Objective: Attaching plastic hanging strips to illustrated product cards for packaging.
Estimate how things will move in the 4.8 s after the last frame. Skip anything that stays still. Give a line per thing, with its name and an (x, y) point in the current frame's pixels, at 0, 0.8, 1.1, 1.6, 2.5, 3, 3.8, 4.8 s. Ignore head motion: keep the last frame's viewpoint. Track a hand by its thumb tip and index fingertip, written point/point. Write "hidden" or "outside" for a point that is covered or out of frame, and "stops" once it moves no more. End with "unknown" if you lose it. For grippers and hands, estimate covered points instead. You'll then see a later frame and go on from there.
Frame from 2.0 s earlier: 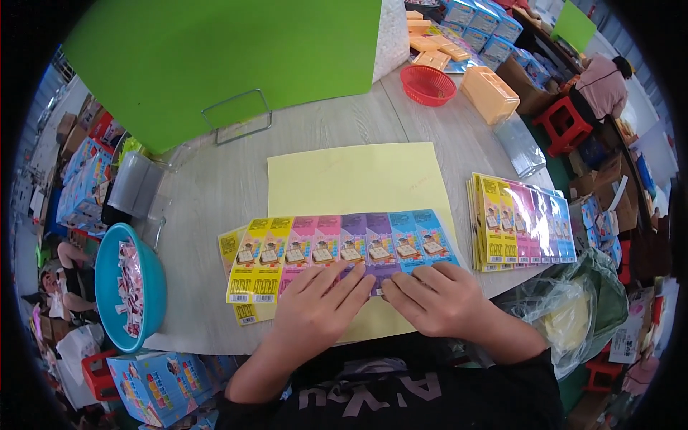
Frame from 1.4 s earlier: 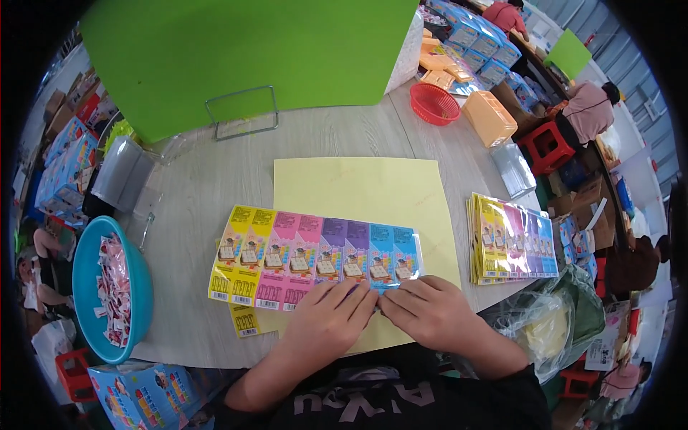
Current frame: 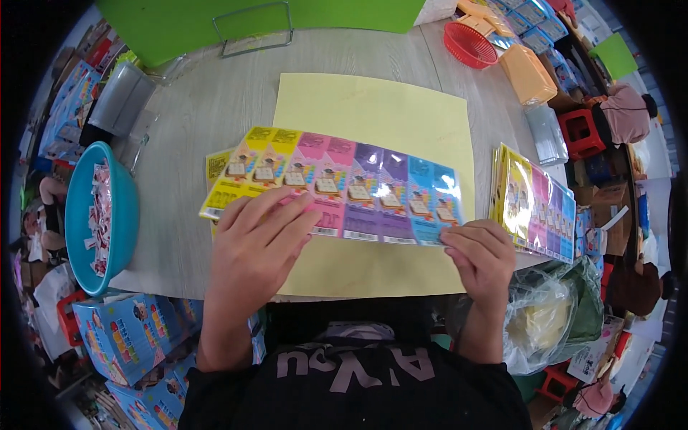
folded multicolour label sheet: (346, 190) (368, 197) (368, 195) (371, 190) (372, 188) (372, 188) (363, 207) (370, 210)
left hand: (300, 236)/(310, 214) (271, 243)/(282, 228) (254, 249)/(266, 233) (293, 287)/(290, 245) (283, 283)/(289, 244) (278, 284)/(286, 244) (277, 283)/(288, 266) (276, 273)/(270, 257)
right hand: (441, 248)/(447, 235) (457, 256)/(461, 242) (455, 252)/(456, 239) (382, 299)/(368, 262) (372, 301)/(372, 250) (441, 279)/(460, 237) (442, 208)/(474, 185) (445, 196)/(473, 182)

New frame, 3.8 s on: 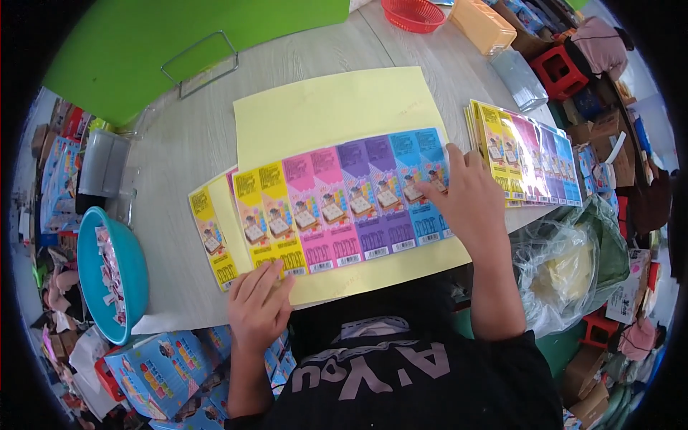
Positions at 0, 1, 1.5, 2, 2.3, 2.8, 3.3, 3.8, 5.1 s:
folded multicolour label sheet: (344, 202) (343, 202) (482, 165) (529, 154) (528, 154) (537, 157) stops
large yellow-backed multicolour label sheet: (335, 125) (335, 125) (335, 125) (355, 177) (351, 181) (357, 198) (357, 149) (353, 164) (358, 166)
left hand: (282, 295)/(288, 277) (275, 286)/(266, 272) (292, 305)/(271, 272) (328, 301)/(326, 279) (325, 289)/(325, 279) (312, 302)/(298, 295) (312, 201)/(305, 159) (318, 205)/(311, 169) (314, 213)/(309, 164)
right hand: (425, 182)/(453, 149) (423, 169)/(451, 147) (584, 174)/(584, 151) (575, 166)/(577, 159) (562, 160)/(567, 145) (494, 255)/(491, 236) (436, 115)/(432, 113) (425, 118)/(422, 110) (348, 277)/(330, 215)

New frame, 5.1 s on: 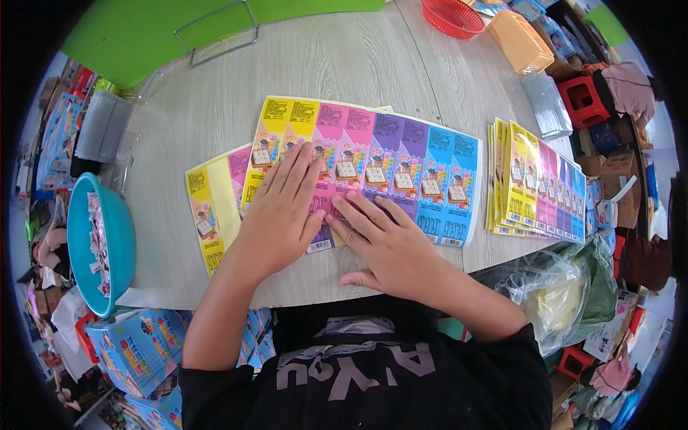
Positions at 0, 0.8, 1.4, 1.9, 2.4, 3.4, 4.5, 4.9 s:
large yellow-backed multicolour label sheet: (369, 163) (369, 163) (369, 163) (369, 163) (369, 163) (371, 216) (363, 238) (359, 230)
partly peeled striped label sheet: (222, 202) (222, 202) (222, 202) (222, 202) (243, 166) (228, 191) stops
left hand: (315, 210)/(317, 159) (314, 214)/(315, 158) (341, 243)/(346, 186) (380, 290)/(380, 233) (280, 255)/(248, 204) (315, 294)/(305, 255) (315, 289)/(323, 276) (315, 282)/(325, 264)
right hand: (341, 282)/(332, 216) (424, 294)/(442, 239) (417, 292)/(432, 246) (416, 291)/(429, 248) (423, 296)/(432, 252) (427, 279)/(431, 247) (429, 287)/(426, 282) (415, 281)/(409, 271)

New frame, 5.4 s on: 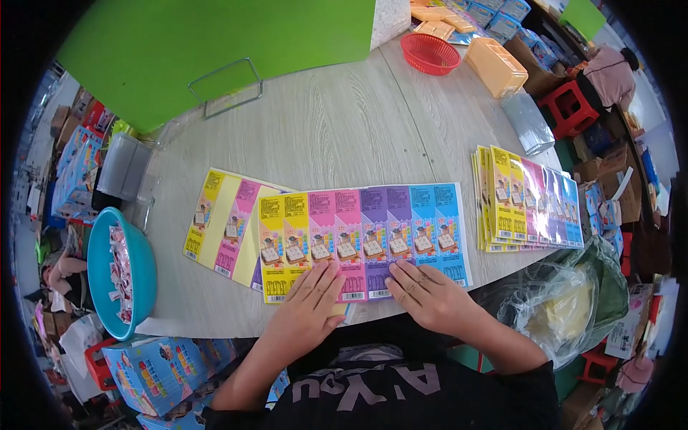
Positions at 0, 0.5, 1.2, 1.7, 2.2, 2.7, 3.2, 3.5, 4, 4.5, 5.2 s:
large yellow-backed multicolour label sheet: (361, 241) (356, 236) (356, 236) (356, 236) (356, 236) (356, 236) (351, 235) (353, 233) (363, 262) (368, 267) (364, 246)
left hand: (341, 317)/(339, 277) (356, 340)/(353, 285) (340, 340)/(343, 287) (339, 339)/(342, 288) (333, 331)/(337, 278) (381, 347)/(390, 298) (313, 347)/(292, 299) (298, 337)/(269, 293) (324, 324)/(320, 296) (332, 334)/(327, 310) (323, 315)/(331, 296)
right hand: (408, 298)/(394, 282) (401, 311)/(391, 285) (387, 323)/(368, 296) (440, 309)/(439, 278) (457, 297)/(464, 263) (414, 311)/(402, 288) (421, 313)/(407, 289) (422, 312)/(408, 288) (410, 315)/(408, 294) (408, 316)/(401, 309) (400, 304)/(384, 299)

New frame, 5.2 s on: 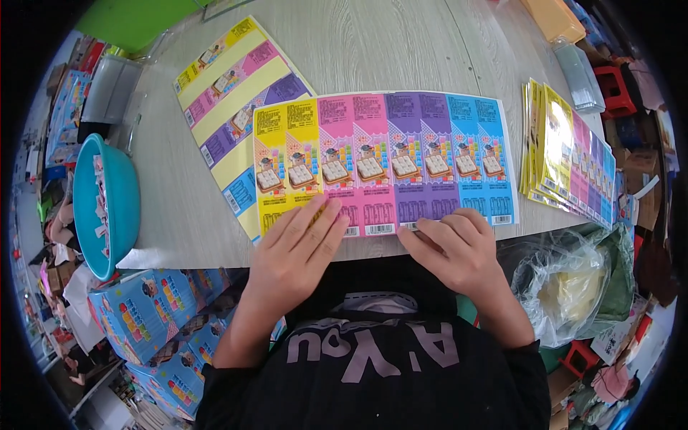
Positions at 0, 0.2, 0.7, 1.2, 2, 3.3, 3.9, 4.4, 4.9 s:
large yellow-backed multicolour label sheet: (388, 161) (388, 159) (388, 159) (388, 159) (388, 159) (388, 159) (381, 191) (600, 172) (565, 149)
left hand: (327, 243)/(339, 220) (355, 273)/(360, 227) (356, 276)/(362, 234) (345, 271)/(356, 234) (342, 267)/(351, 230) (300, 275)/(273, 223) (262, 266)/(255, 249) (255, 247)/(255, 223) (419, 173)/(431, 164)
right hand: (422, 241)/(405, 232) (421, 240)/(400, 228) (384, 278)/(370, 234) (424, 267)/(422, 229) (487, 246)/(487, 217) (493, 245)/(490, 217) (467, 256)/(463, 244) (649, 288)/(654, 288) (601, 223)/(600, 215)

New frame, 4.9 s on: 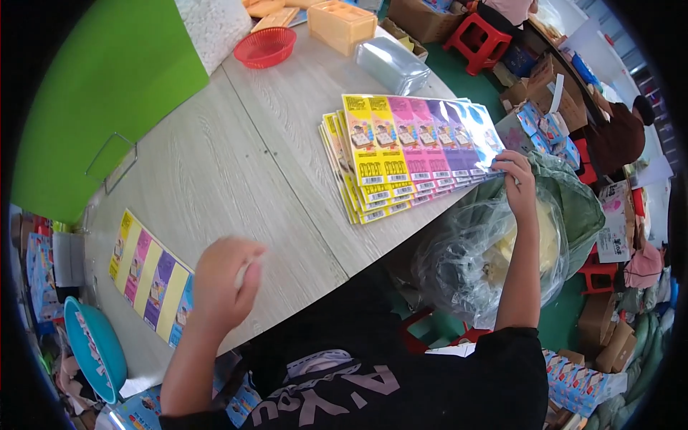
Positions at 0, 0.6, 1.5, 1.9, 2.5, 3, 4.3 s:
large yellow-backed multicolour label sheet: (421, 138) (406, 139) (381, 120) (311, 164) (305, 162) (312, 141) (318, 168)
stack of folded label sheets: (412, 161) (408, 157) (378, 124) (306, 159) (301, 157) (306, 137) (313, 162)
left hand: (253, 264)/(258, 253) (351, 166)/(327, 141) (272, 157)/(259, 126) (218, 202)/(203, 174) (224, 195)/(218, 175) (241, 201)/(219, 179) (250, 234)/(244, 200)
right hand: (503, 171)/(496, 165) (470, 128)/(468, 137) (485, 127)/(489, 110) (411, 139)/(413, 117) (403, 139)/(407, 123) (400, 124)/(405, 107) (403, 153)/(408, 130)

